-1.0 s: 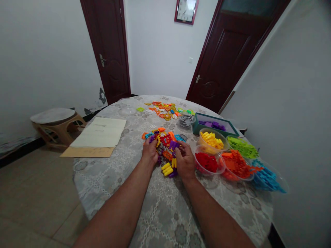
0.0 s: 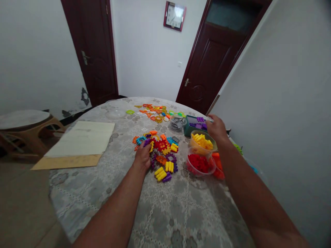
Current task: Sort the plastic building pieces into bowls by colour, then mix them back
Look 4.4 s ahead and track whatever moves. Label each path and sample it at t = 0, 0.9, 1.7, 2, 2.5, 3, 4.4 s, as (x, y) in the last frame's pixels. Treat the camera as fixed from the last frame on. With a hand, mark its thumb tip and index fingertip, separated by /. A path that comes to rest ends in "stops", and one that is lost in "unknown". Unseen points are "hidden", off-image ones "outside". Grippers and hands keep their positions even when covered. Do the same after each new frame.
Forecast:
red gear piece: hidden (189, 148) (202, 145) (184, 140) (172, 139) (181, 136) (197, 152)
right hand: (206, 120)/(205, 115) (193, 146)/(191, 137) (207, 144)/(205, 142) (187, 140)/(186, 135) (175, 138)/(173, 133) (186, 136)/(183, 130) (180, 132)/(177, 135)

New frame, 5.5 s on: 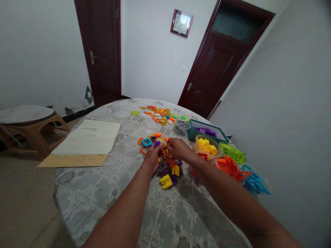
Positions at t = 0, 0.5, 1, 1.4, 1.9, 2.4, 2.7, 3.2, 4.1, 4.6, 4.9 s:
purple tube block: (157, 144) (158, 144) (158, 144) (159, 144) (159, 145) (159, 145) (159, 145) (160, 145) (164, 142) (163, 147) (162, 149)
yellow frame piece: (164, 144) (183, 139) (187, 147) (190, 155) (195, 149) (199, 142) (201, 139) hidden hidden hidden hidden
left hand: (165, 144)/(163, 143) (166, 146)/(162, 143) (167, 146)/(163, 143) (167, 146)/(163, 143) (167, 147)/(163, 143) (167, 147)/(164, 144) (168, 147)/(164, 144) (169, 147)/(165, 144) (164, 140)/(165, 144) (171, 149)/(169, 145) (172, 150)/(171, 148)
right hand: (168, 147)/(167, 147) (185, 139)/(183, 138) (196, 140)/(192, 136) (205, 138)/(200, 137) (179, 151)/(176, 147) (184, 151)/(184, 147) (205, 140)/(203, 135) (172, 155)/(168, 152) (220, 164)/(209, 163) (188, 156)/(177, 149) (165, 150)/(162, 148)

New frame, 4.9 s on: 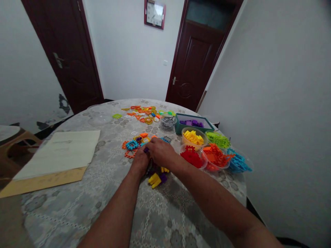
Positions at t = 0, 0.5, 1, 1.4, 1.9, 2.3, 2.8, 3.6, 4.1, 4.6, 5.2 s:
yellow tube block: (155, 180) (155, 180) (155, 180) (157, 171) (159, 170) (164, 162) (168, 152) (165, 143) (170, 138) (168, 151) (159, 160)
yellow tube block: (165, 169) (165, 169) hidden hidden hidden hidden (156, 165) (148, 156) hidden hidden hidden
purple tube block: (163, 178) (163, 178) hidden hidden hidden hidden (157, 174) (151, 167) (155, 166) (156, 169) (162, 180)
left hand: (157, 149)/(156, 147) (149, 144)/(152, 144) (148, 143)/(152, 144) (149, 144)/(152, 145) (145, 144)/(147, 146) (148, 146)/(152, 148) (148, 146)/(151, 149) (144, 145)/(152, 145) (142, 147)/(151, 145) (145, 146)/(150, 145) (152, 148)/(150, 146)
right hand: (150, 150)/(147, 149) (188, 116)/(188, 110) (149, 189)/(154, 159) (153, 174)/(156, 158) (155, 171)/(157, 161) (156, 161)/(160, 155) (160, 150)/(160, 149) (159, 138)/(156, 139) (161, 136)/(159, 136) (158, 149)/(159, 147) (154, 160)/(156, 153)

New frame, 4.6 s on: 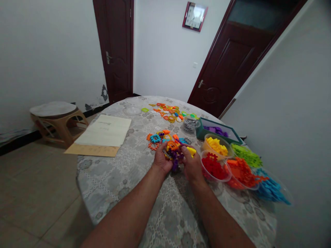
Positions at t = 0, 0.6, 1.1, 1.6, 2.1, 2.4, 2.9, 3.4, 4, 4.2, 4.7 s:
yellow tube block: (191, 151) (181, 158) (179, 157) (188, 154) (208, 143) (229, 139) hidden hidden hidden hidden hidden
purple tube block: (175, 166) (179, 177) stops
purple square frame: hidden hidden hidden hidden hidden hidden (178, 154) (192, 157) (191, 154) (197, 155) (212, 128)
left hand: (168, 142)/(173, 141) (176, 145)/(174, 143) (177, 147)/(174, 142) (173, 145)/(171, 139) (173, 145)/(171, 139) (174, 144)/(171, 138) (172, 143)/(173, 137) (175, 145)/(175, 139) stops
right hand: (183, 147)/(182, 145) (175, 156)/(178, 150) (175, 156)/(178, 147) (181, 151)/(184, 148) (208, 146)/(204, 141) (230, 139)/(228, 131) (180, 161)/(179, 149) (188, 158)/(187, 150) (196, 158)/(193, 149) (204, 156)/(198, 148) (216, 134)/(213, 126)

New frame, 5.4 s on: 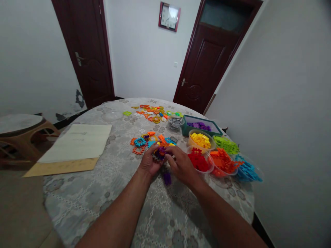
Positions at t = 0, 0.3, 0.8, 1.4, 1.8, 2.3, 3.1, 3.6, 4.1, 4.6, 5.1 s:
yellow tube block: hidden hidden hidden hidden (164, 146) (162, 148) (163, 151) (164, 153) (163, 155) (198, 137) hidden
purple gear ring: (162, 152) (175, 148) (193, 124) hidden hidden hidden hidden hidden hidden hidden hidden
orange gear piece: (164, 149) (164, 149) (165, 149) (168, 154) (223, 154) (222, 156) hidden hidden hidden hidden hidden
purple gear piece: hidden (159, 155) (160, 154) (163, 158) (165, 155) (165, 153) (166, 157) (196, 119) (201, 122) hidden hidden
left hand: (159, 146)/(158, 142) (159, 146)/(159, 142) (160, 146)/(159, 141) (164, 148)/(164, 143) (165, 148)/(165, 144) (164, 146)/(165, 144) (166, 151)/(168, 147) (164, 148)/(167, 146) (163, 148)/(165, 148) (162, 144)/(166, 148) (160, 144)/(166, 146)
right hand: (166, 155)/(163, 153) (179, 145)/(177, 149) (194, 130)/(190, 127) (175, 154)/(172, 152) (225, 152)/(222, 149) (227, 158)/(223, 155) (170, 157)/(165, 151) (200, 120)/(199, 118) (167, 157)/(160, 151) (197, 136)/(196, 135) (163, 161)/(161, 155)

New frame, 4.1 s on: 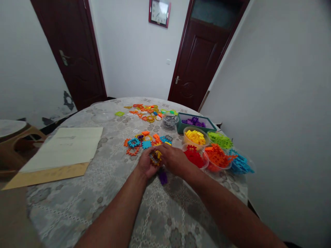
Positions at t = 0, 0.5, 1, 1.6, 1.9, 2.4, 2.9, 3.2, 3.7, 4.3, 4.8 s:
yellow tube block: (158, 155) (192, 134) hidden hidden hidden hidden hidden hidden hidden hidden hidden
grey frame piece: (154, 159) (155, 158) (157, 155) (169, 151) (175, 122) hidden hidden hidden hidden hidden hidden
yellow frame piece: (154, 162) (156, 160) (156, 158) (156, 157) (160, 153) (158, 151) (164, 151) (181, 142) hidden hidden hidden
left hand: (159, 147)/(160, 148) (156, 144)/(161, 148) (155, 144)/(161, 146) (155, 152)/(158, 144) (160, 145)/(158, 144) (157, 142)/(157, 145) (159, 143)/(162, 144) (154, 143)/(156, 143) (154, 142)/(154, 143) (125, 138)/(121, 134) (141, 135)/(140, 131)
right hand: (162, 157)/(155, 151) (192, 134)/(190, 133) (158, 161)/(156, 155) (173, 152)/(169, 150) (178, 123)/(176, 120) (167, 140)/(164, 141) (167, 150)/(165, 146) (187, 142)/(186, 139) (204, 139)/(200, 134) (156, 179)/(157, 162) (157, 176)/(155, 165)

